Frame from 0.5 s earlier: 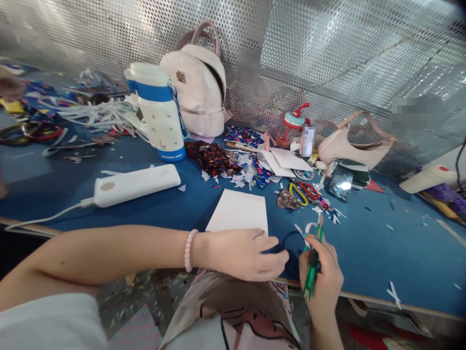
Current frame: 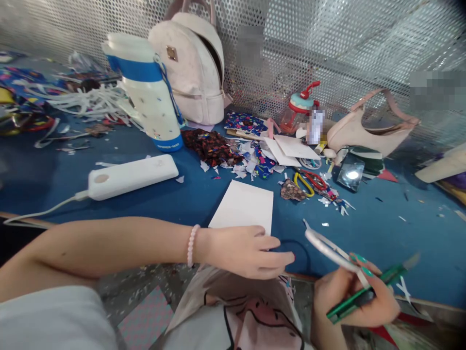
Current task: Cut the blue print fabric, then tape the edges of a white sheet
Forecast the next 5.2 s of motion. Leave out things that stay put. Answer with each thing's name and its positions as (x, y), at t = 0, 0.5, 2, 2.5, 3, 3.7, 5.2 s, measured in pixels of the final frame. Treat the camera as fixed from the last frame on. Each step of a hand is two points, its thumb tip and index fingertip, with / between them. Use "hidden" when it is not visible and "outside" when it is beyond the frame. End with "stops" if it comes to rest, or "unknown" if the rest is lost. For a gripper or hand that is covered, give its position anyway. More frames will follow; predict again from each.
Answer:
white square sheet: (243, 209) (243, 209) (262, 237) (262, 235) (262, 235) (264, 236) (272, 249)
green utility knife: (334, 269) (351, 283) (344, 284) (341, 283) (338, 282) hidden (296, 192)
thin white tape roll: (320, 249) (321, 269) (313, 270) (312, 267) (311, 266) hidden (285, 211)
left hand: (271, 268)/(278, 266) (274, 271)/(275, 265) (294, 256)/(304, 223) (291, 261)/(305, 237) (284, 180)/(294, 191) (267, 229)/(279, 202) outside/(320, 287)

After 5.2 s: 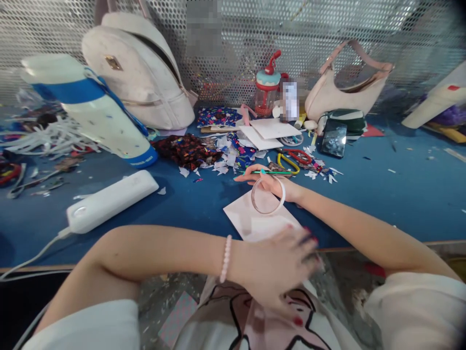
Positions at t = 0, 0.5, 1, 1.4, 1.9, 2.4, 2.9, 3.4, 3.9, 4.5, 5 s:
green utility knife: (275, 173) (254, 177) (255, 172) (254, 175) (241, 181) (252, 206) (260, 200) (271, 193) (283, 156) (278, 156) (278, 156)
thin white tape roll: (268, 194) (266, 195) (269, 189) (269, 192) (270, 194) (268, 209) (271, 213) (274, 220) (277, 220) (278, 220) (272, 205)
small brown patterned fabric piece: (276, 168) (276, 168) (276, 168) (276, 168) (276, 168) (276, 168) (276, 168) (276, 168) (276, 168) (304, 138) (304, 141)
left hand: (300, 322)/(315, 256) (312, 300)/(334, 303) (313, 263)/(339, 261) (294, 262)/(319, 268) (268, 233)/(263, 242) (275, 232)/(259, 236) (281, 230)/(274, 235) (279, 231)/(269, 239) (280, 238)/(272, 244) (280, 236)/(273, 242) (273, 221)/(271, 226)
right hand: (260, 171)/(248, 177) (257, 173)/(247, 179) (263, 164)/(252, 174) (264, 167)/(253, 175) (260, 172)/(252, 174) (254, 205)/(246, 189) (261, 197)/(252, 178) (282, 185)/(259, 162) (283, 160)/(283, 162) (306, 139)/(308, 138) (270, 179)/(267, 185)

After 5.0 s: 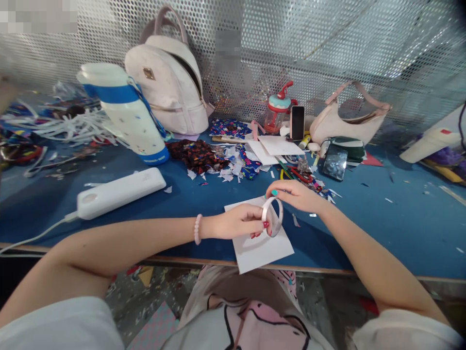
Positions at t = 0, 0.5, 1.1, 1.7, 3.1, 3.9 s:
white square sheet: (258, 240) (258, 240) (258, 240) (258, 240) (257, 227) (257, 223)
thin white tape roll: (272, 216) (277, 205) (272, 199) (276, 178) (269, 186) (270, 186)
left hand: (272, 231)/(269, 237) (264, 211)/(266, 218) (266, 209)/(259, 215) (252, 189)/(259, 169) (259, 218)/(254, 190) (277, 280)/(285, 232)
right hand: (273, 192)/(269, 197) (274, 191)/(269, 191) (281, 189)/(277, 185) (287, 176)/(290, 170) (267, 190)/(264, 182) (268, 190)/(264, 185)

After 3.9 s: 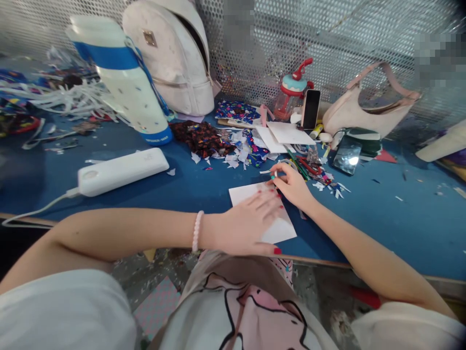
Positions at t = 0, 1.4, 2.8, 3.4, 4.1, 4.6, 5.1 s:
thin white tape roll: (277, 176) (277, 176) (278, 171) (286, 174) (300, 186) hidden hidden
strip of white tape: hidden hidden hidden (269, 167) (271, 169) (271, 182) (269, 192)
left hand: (279, 270)/(290, 224) (248, 186)/(254, 190) (258, 179)/(253, 179) (256, 162)/(256, 165) (254, 162)/(253, 166) (262, 178)/(259, 183) (255, 193)/(258, 195)
right hand: (275, 181)/(271, 174) (275, 181)/(271, 175) (275, 184)/(266, 180) (280, 174)/(274, 166) (281, 179)/(290, 168) (270, 184)/(266, 182) (262, 193)/(260, 189)

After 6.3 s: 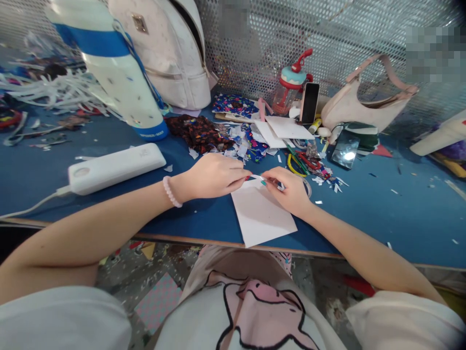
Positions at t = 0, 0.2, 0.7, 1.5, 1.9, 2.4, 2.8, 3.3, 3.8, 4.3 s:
white square sheet: (263, 212) (263, 212) (264, 222) (261, 231) stops
strip of white tape: (258, 178) (258, 178) (257, 190) (247, 197) stops
left hand: (246, 177)/(247, 177) (242, 176)/(240, 177) (240, 208)/(252, 193) (238, 193)/(247, 196) (238, 197)/(247, 197) (238, 197)/(245, 198) (238, 197)/(245, 199) (239, 198)/(244, 199) (239, 198)/(245, 199) (237, 195)/(244, 199)
right hand: (267, 181)/(260, 180) (267, 180)/(260, 180) (263, 189)/(257, 191) (247, 199)/(244, 201) (244, 199)/(243, 202) stops

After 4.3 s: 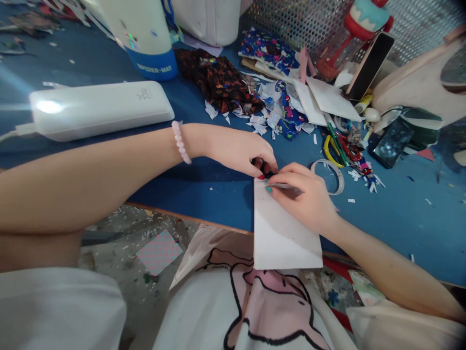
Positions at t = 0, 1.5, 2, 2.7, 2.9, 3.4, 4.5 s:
strip of white tape: (273, 183) (273, 183) (279, 183) (285, 184) stops
left hand: (264, 178)/(269, 183) (262, 182)/(265, 182) (265, 182)/(261, 182) (262, 183)/(258, 186) stops
right hand: (273, 187)/(266, 187) (275, 186)/(266, 184) (300, 178)/(289, 169) (315, 182)/(318, 190) (310, 189)/(320, 198) (306, 188)/(312, 197) (306, 187)/(309, 197)

